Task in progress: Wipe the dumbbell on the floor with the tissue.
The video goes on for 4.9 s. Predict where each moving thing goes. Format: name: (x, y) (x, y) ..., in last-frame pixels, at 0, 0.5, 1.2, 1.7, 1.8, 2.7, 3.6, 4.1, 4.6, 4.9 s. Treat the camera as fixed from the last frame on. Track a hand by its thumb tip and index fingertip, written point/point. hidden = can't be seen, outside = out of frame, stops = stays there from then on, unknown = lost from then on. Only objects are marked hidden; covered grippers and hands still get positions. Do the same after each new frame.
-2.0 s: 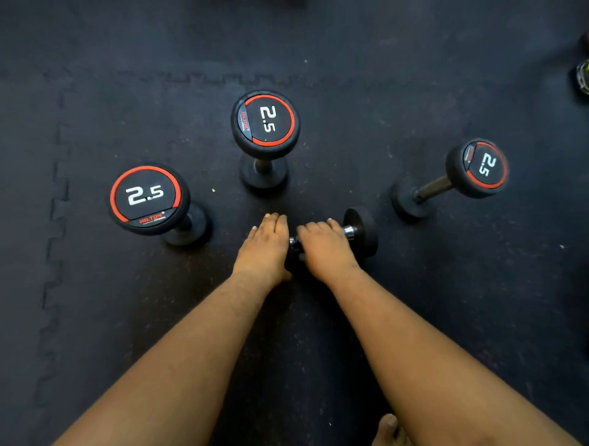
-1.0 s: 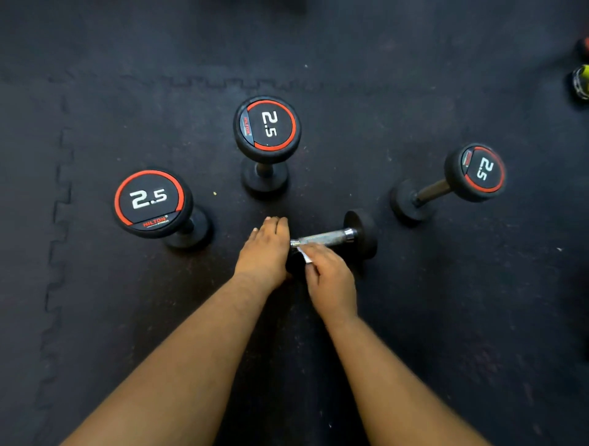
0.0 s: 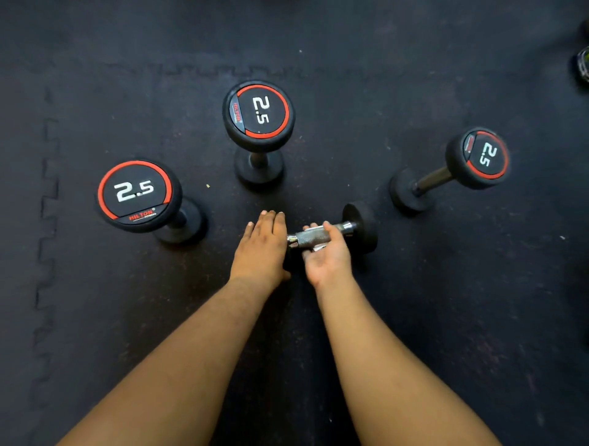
white folded tissue: (319, 246) (326, 247) (311, 259) (329, 231) (313, 231) hidden (298, 239) (333, 223) (402, 209) (412, 212)
black 2.5 dumbbell with red ring: (318, 235) (319, 235) (320, 234) (321, 235) (320, 234) (320, 235) (324, 234) (325, 230) (361, 166) (359, 159)
left hand: (288, 272)/(276, 209) (288, 271)/(277, 208) (293, 270)/(277, 210) (292, 283)/(277, 212) (295, 277)/(274, 211) (283, 279)/(277, 215) (286, 271)/(274, 212) (300, 276)/(281, 212) (385, 193)/(396, 117) (385, 179)/(384, 101)
right hand: (322, 224)/(321, 223) (329, 228)/(327, 227) (315, 255)/(309, 252) (326, 256)/(330, 223) (310, 261)/(310, 227) (324, 243)/(323, 216) (305, 263)/(296, 232) (336, 230)/(332, 214) (399, 209)/(402, 197) (412, 214)/(414, 201)

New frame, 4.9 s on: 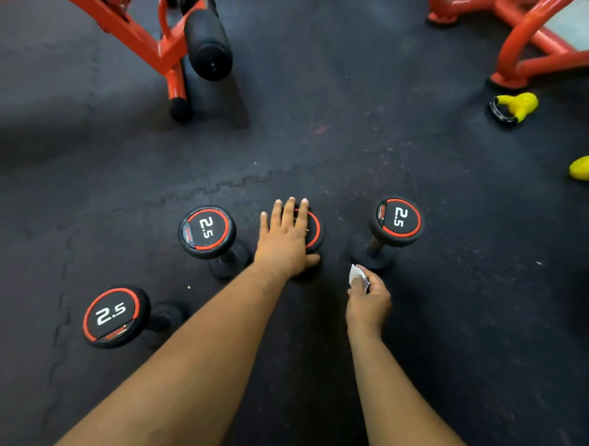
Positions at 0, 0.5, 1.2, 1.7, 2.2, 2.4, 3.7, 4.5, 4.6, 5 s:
white folded tissue: (358, 277) (410, 294) (316, 307) hidden hidden hidden hidden hidden (273, 310) (274, 307)
black 2.5 dumbbell with red ring: (383, 237) (390, 234) (299, 312) (282, 311) (280, 310) stops
left hand: (321, 255)/(301, 197) (407, 252)/(412, 190) (286, 365)/(261, 312) (247, 359)/(232, 303) (239, 341)/(224, 288) (243, 353)/(226, 289) (232, 340)/(231, 290) (236, 354)/(232, 293) stops
right hand: (358, 278)/(357, 266) (410, 295)/(407, 283) (321, 313)/(315, 299) (268, 350)/(255, 318) (258, 341)/(249, 311) (260, 354)/(253, 313) (261, 329)/(252, 307) (285, 335)/(280, 299) (274, 343)/(268, 306) (283, 321)/(277, 296)

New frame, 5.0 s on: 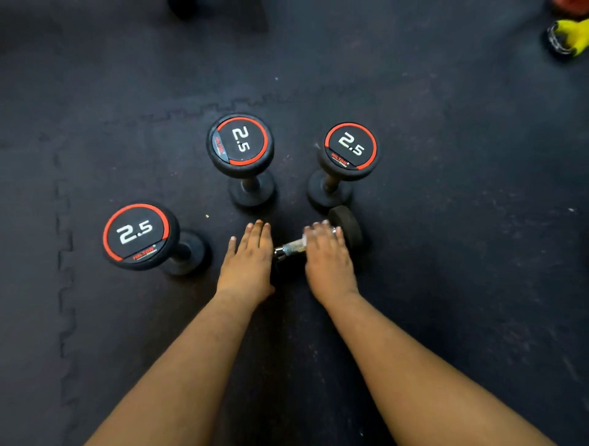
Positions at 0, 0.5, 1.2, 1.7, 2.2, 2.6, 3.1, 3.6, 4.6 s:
white folded tissue: (306, 239) (323, 275) (318, 254) (299, 257) (312, 255) (291, 265) (302, 247) hidden hidden
left hand: (270, 284)/(263, 220) (273, 279)/(264, 222) (271, 274)/(264, 225) (265, 264)/(262, 223) (273, 276)/(263, 225) (267, 267)/(263, 225) (261, 260)/(260, 220) (266, 267)/(261, 222) (269, 273)/(262, 223)
right hand: (316, 254)/(309, 228) (325, 281)/(327, 262) (317, 232)/(315, 230) (299, 235)/(297, 237) (313, 234)/(310, 231) (291, 243)/(286, 245) (309, 248)/(302, 242) (298, 262)/(288, 239) (298, 261)/(291, 242)

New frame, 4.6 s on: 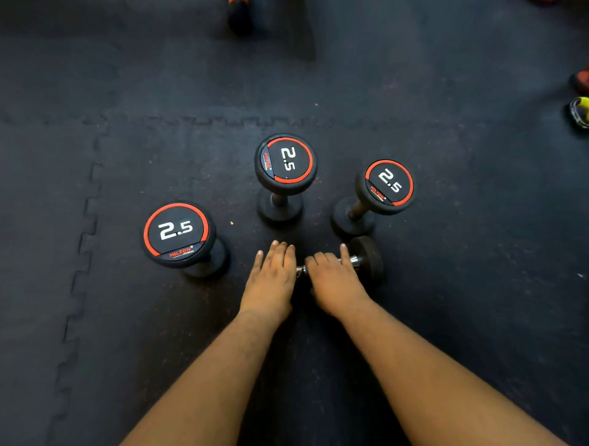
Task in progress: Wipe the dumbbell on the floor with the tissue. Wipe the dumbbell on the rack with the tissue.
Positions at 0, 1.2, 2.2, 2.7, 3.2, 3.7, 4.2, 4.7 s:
black 2.5 dumbbell with red ring: (328, 267) (345, 247) (398, 259) (398, 259) (398, 259) (398, 259) hidden hidden
left hand: (286, 290)/(288, 240) (364, 281)/(355, 207) unknown
right hand: (316, 282)/(311, 262) (374, 250)/(365, 237) unknown

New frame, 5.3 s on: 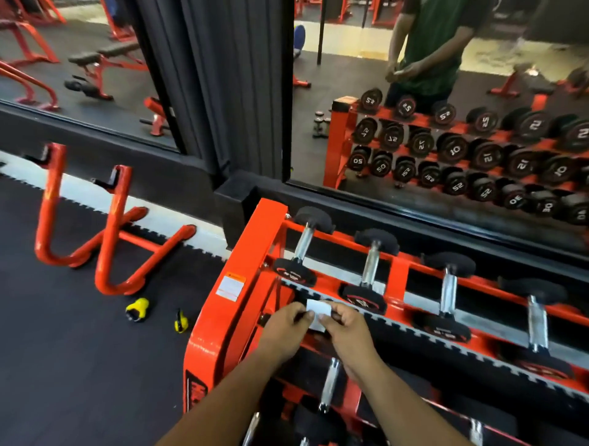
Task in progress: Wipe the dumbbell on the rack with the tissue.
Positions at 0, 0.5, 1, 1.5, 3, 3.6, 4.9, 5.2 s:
white folded tissue: (318, 314) (306, 254) (303, 249) (300, 245) (303, 226) (298, 248) hidden (314, 235)
left hand: (310, 313)/(305, 323) (300, 268)/(286, 254) (307, 271)/(283, 246) stops
right hand: (320, 318)/(315, 307) (311, 252)/(306, 247) (311, 261)/(294, 248) (315, 257)/(295, 244) (315, 242)/(301, 225) (314, 264)/(296, 246) (300, 226)/(301, 230) (305, 225)/(303, 230)

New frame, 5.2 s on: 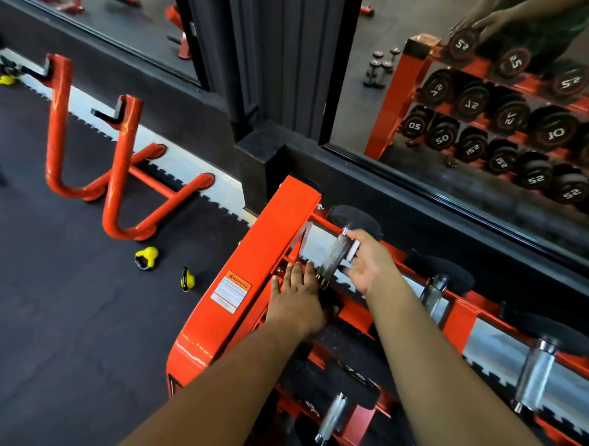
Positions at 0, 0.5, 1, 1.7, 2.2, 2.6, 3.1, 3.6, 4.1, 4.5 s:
white folded tissue: (352, 250) hidden hidden hidden hidden (354, 242) (345, 251) (336, 260) (327, 269) (409, 302)
left hand: (335, 299)/(306, 256) (332, 300)/(306, 255) (331, 303)/(306, 256) (333, 300)/(306, 255) (332, 303)/(307, 255) (330, 300)/(306, 255) (333, 302)/(306, 254) (333, 303)/(308, 255) (335, 303)/(308, 255) (375, 335)/(345, 280)
right hand: (343, 234)/(338, 238) (342, 229)/(336, 239) (338, 238)/(330, 245) (336, 246)/(332, 251) (331, 248)/(321, 259) (350, 251)/(350, 240) (338, 276)/(324, 252) (348, 286)/(324, 270) (337, 296)/(325, 278) (428, 323)/(408, 301)

